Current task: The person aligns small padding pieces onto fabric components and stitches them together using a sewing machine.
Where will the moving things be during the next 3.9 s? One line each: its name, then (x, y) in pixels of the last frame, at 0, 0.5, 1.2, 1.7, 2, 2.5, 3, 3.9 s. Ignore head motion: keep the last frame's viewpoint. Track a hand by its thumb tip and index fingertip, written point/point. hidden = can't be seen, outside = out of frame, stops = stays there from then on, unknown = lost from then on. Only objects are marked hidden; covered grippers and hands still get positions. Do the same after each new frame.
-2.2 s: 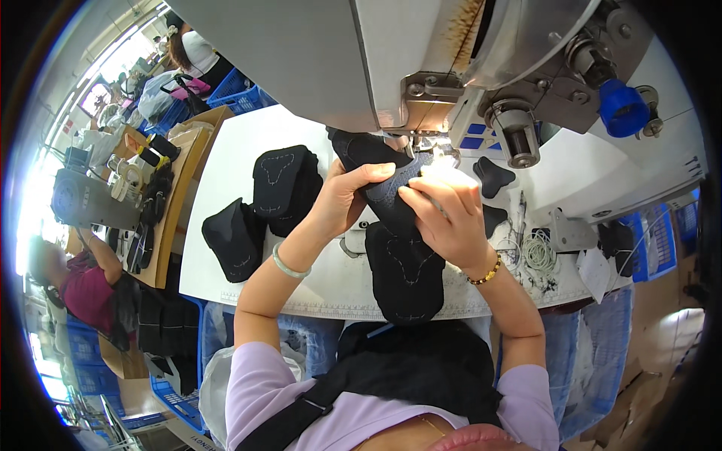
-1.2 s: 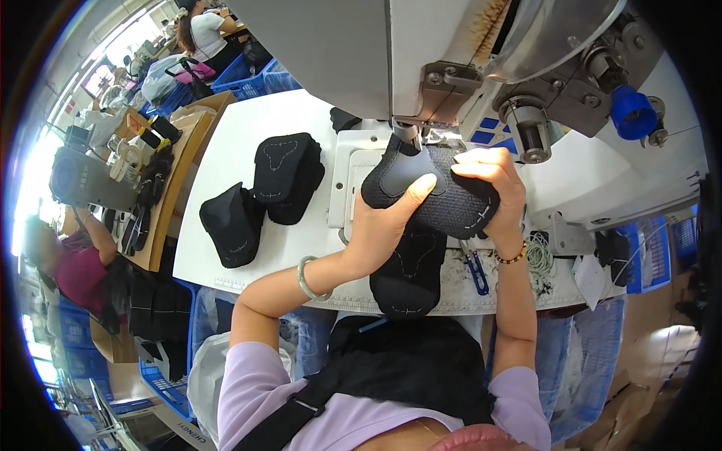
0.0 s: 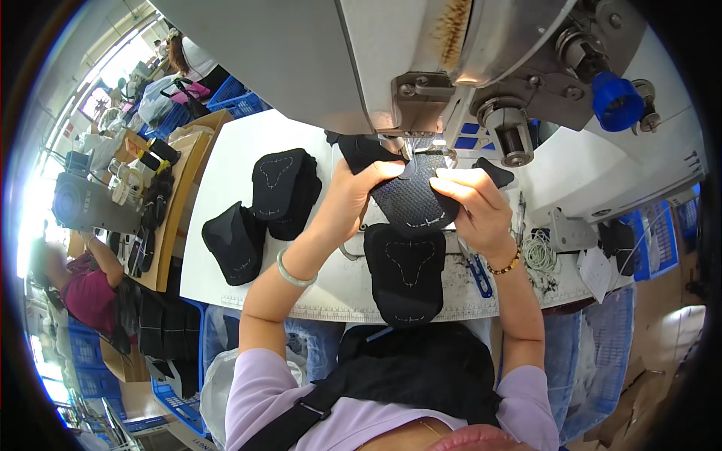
black mesh fabric piece with attached pad: (400, 180) (401, 177) (299, 154) (232, 243) stops
black mesh fabric piece: (406, 274) (406, 274) (406, 274) (406, 274) (407, 275) (407, 255) (411, 243) (403, 236)
small black T-shaped pad: (489, 218) (489, 218) (489, 218) (481, 218) (481, 219) (444, 260) (421, 232) (408, 220)
left hand: (394, 164)/(397, 153) (384, 157)/(394, 153) (284, 168)/(277, 144) (238, 227)/(214, 214) (394, 264)/(389, 229) (395, 234)/(397, 229) (417, 227)/(423, 224) (403, 214)/(410, 209)
right hand: (449, 200)/(435, 184) (452, 196)/(442, 182) (505, 171)/(510, 158) (488, 222)/(493, 204) (491, 221)/(496, 209) (455, 255)/(453, 235) (435, 227)/(452, 203) (447, 243)/(429, 240)

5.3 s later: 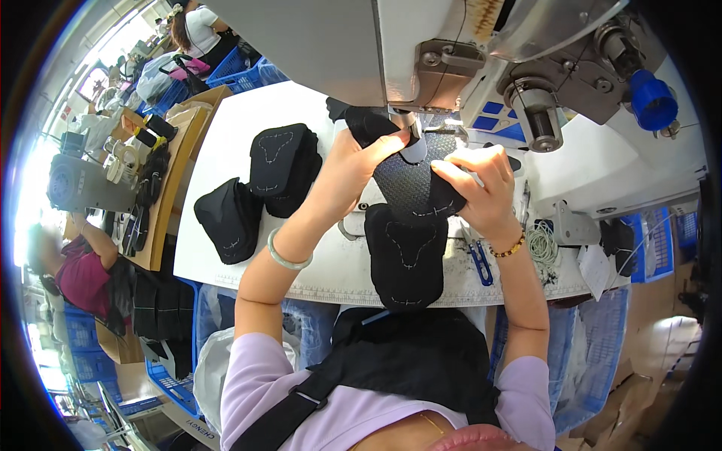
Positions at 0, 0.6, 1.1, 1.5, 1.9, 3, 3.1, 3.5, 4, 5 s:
black mesh fabric piece: (406, 169) (410, 181) (403, 164) (402, 158) (404, 154) (407, 159) (408, 159) (410, 163) (418, 154) (428, 162)
small black T-shaped pad: (408, 147) (407, 153) (396, 141) (392, 137) (382, 132) (390, 155) (390, 157) (413, 166) (421, 159) (426, 161)
left hand: (402, 136)/(408, 132) (401, 142)/(410, 140) (398, 122)/(408, 124) (398, 129)/(407, 126) (395, 131)/(411, 128) (381, 136)/(391, 130) (384, 139)/(393, 131) (402, 151)/(408, 150) (388, 186)/(399, 158) (400, 170)/(420, 156)
right hand: (436, 186)/(436, 162) (435, 192)/(425, 166) (433, 186)/(421, 152) (428, 189)/(418, 172) (443, 183)/(436, 164) (476, 151)/(480, 138) (472, 159)/(479, 147) (450, 180)/(444, 171) (453, 177)/(449, 168) (458, 176)/(447, 167)

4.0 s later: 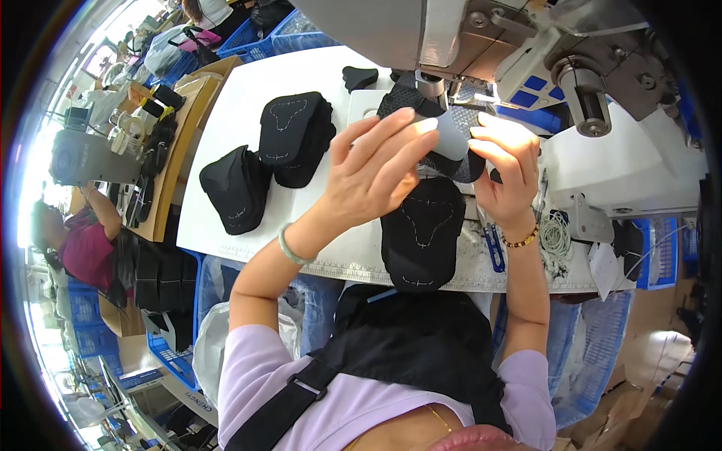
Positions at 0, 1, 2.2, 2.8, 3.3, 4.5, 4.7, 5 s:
black mesh fabric piece: (438, 130) (452, 134) (440, 125) (444, 124) (425, 128) (441, 142) (437, 137) (434, 130)
small black T-shaped pad: (444, 133) (449, 136) hidden hidden (403, 126) (440, 136) (440, 127) (435, 119)
left hand: (407, 160)/(423, 130) (422, 143)/(444, 130) (405, 121)/(421, 111) (413, 135)/(428, 121) (402, 133)/(416, 107) (406, 144)/(434, 120) (405, 136)/(429, 115) (404, 127)/(423, 108)
right hand: (475, 156)/(473, 145) (480, 156)/(470, 144) (449, 150)/(453, 132) (457, 145)/(458, 131) (454, 137)/(460, 123) (456, 167)/(453, 153) (457, 159)/(452, 143) (452, 152)/(453, 131)

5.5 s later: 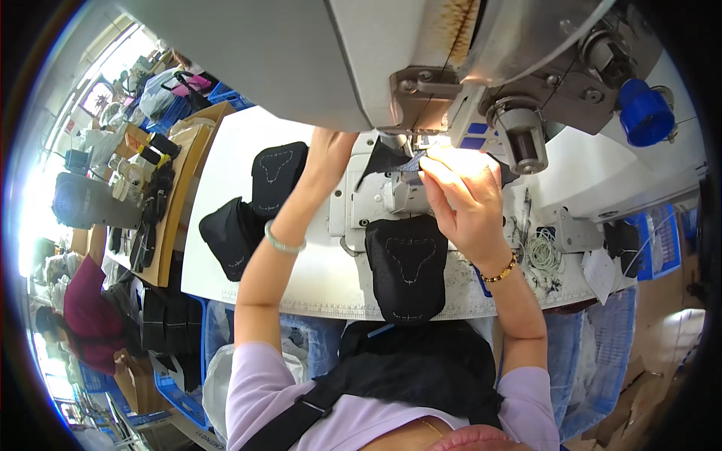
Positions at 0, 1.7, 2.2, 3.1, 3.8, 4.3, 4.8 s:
black mesh fabric piece: (406, 162) (409, 199) (422, 198) (406, 182) (400, 178) (221, 233) (235, 242)
small black T-shaped pad: hidden (391, 183) (396, 179) (378, 148) (376, 151) (216, 226) (221, 227)
left hand: (362, 130)/(373, 126) (404, 183)/(407, 171) (418, 185)/(420, 175) (391, 155)/(398, 148) (385, 136)/(396, 135) (195, 216)/(186, 212) (276, 226)/(256, 211)
right hand: (424, 181)/(424, 164) (448, 197)/(440, 177) (453, 193)/(452, 171) (453, 190)/(439, 170) (503, 161)/(501, 149) (512, 211)/(514, 201) (487, 224)/(502, 207)

